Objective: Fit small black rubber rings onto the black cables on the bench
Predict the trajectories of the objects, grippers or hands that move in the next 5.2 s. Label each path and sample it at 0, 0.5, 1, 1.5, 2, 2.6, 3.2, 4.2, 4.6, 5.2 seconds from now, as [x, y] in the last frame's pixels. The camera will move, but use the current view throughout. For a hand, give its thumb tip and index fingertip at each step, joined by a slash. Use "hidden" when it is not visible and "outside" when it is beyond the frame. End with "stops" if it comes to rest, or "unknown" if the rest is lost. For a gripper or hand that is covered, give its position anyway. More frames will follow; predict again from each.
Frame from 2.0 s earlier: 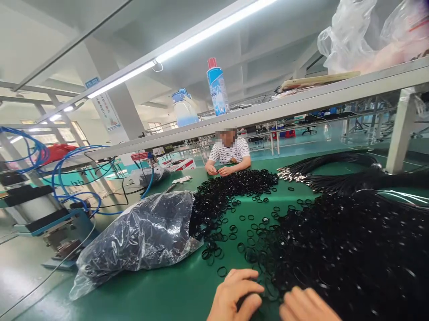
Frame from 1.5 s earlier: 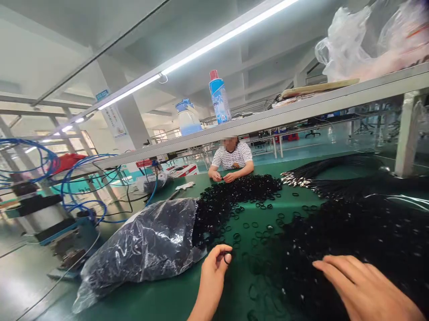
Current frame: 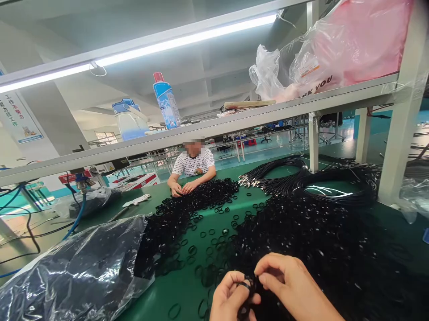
bunch of black rubber rings: [248, 291] [239, 296] [250, 296] [249, 299] [254, 290] [255, 286] hidden hidden hidden hidden
bunch of black rubber rings: hidden hidden hidden hidden hidden hidden hidden [174, 271] [230, 274] [254, 278]
left hand: [251, 278]/[246, 284] [243, 276]/[240, 283] [254, 280]/[250, 289] [248, 277]/[248, 275] [258, 280]/[254, 282] [262, 285]/[253, 280] [245, 296]/[254, 290] [176, 267]/[180, 263] [227, 256]/[229, 256] [258, 274]/[250, 272]
right hand: [263, 276]/[257, 280] [269, 258]/[268, 263] [259, 280]/[259, 287] [267, 254]/[268, 258] [265, 278]/[258, 281] [267, 276]/[259, 280] [278, 318]/outside [276, 262]/[276, 260] [255, 279]/[248, 267] [263, 283]/[255, 273]

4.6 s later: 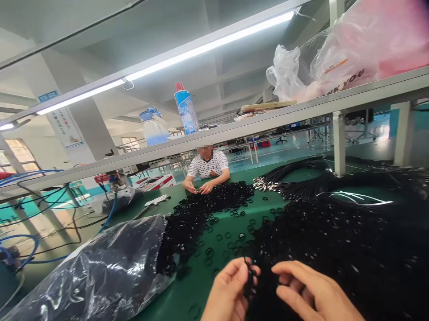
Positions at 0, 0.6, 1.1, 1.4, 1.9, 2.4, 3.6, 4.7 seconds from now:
bunch of black rubber rings: [250, 278] [276, 284] [275, 288] hidden hidden hidden hidden hidden
left hand: [246, 259]/[248, 259] [281, 281]/[271, 278] [270, 272]/[270, 279] [271, 276]/[271, 280] [261, 271]/[265, 285] [274, 289]/[272, 290] [221, 257]/[224, 256] [191, 270]/[189, 251]
right hand: [277, 286]/[269, 273] [286, 291]/[277, 280] [289, 284]/[282, 287] [295, 278]/[284, 278] [298, 306]/[286, 315] [312, 317]/[296, 316] [299, 284]/[293, 286] unknown

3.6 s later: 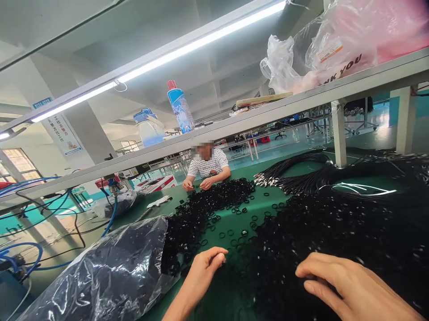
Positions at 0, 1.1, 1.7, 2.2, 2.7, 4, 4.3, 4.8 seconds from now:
bunch of black rubber rings: hidden hidden [204, 250] [286, 287] [284, 289] [272, 287] [263, 290] [265, 294]
left hand: [225, 256]/[228, 254] [196, 270]/[193, 251] [208, 246]/[210, 248] [283, 263]/[288, 267] [282, 264]/[288, 271] [273, 259]/[282, 274] [265, 257]/[269, 255] [272, 264]/[275, 268]

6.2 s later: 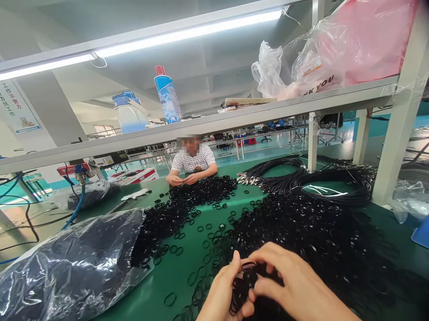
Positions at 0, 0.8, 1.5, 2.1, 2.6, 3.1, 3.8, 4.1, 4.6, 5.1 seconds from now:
bunch of black rubber rings: [243, 284] [248, 277] [250, 270] [248, 264] [238, 260] [239, 262] hidden hidden hidden hidden
bunch of black rubber rings: hidden hidden hidden hidden hidden hidden [245, 271] [225, 283] [247, 270] [241, 265]
left hand: [225, 243]/[258, 261] [253, 265]/[255, 261] [256, 257]/[254, 263] [255, 255]/[251, 270] [253, 256]/[248, 265] [257, 256]/[254, 267] [236, 246]/[251, 280] [228, 242]/[240, 253] [258, 259]/[252, 270] [247, 257]/[247, 263]
right hand: [266, 279]/[254, 264] [269, 252]/[271, 261] [267, 266]/[263, 271] [261, 266]/[254, 260] [273, 250]/[264, 247] [280, 252]/[266, 253] [269, 303]/[263, 289] [269, 274]/[253, 276] [258, 266]/[255, 273] [277, 255]/[272, 258]

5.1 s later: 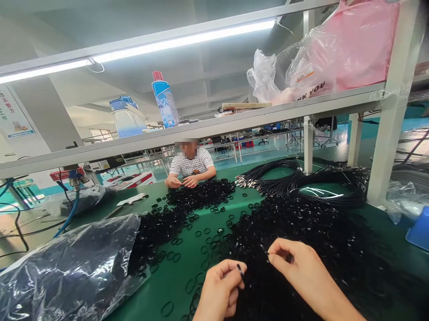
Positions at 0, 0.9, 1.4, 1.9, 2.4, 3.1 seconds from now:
bunch of black rubber rings: [239, 271] [249, 278] [254, 271] [244, 273] [233, 275] [244, 274]
left hand: [246, 263]/[245, 269] [256, 270]/[251, 269] unknown
right hand: [275, 259]/[270, 263] [270, 265]/[257, 265] [272, 270]/[256, 266] [278, 261]/[261, 261] [272, 284]/[262, 282] [266, 267]/[265, 277]

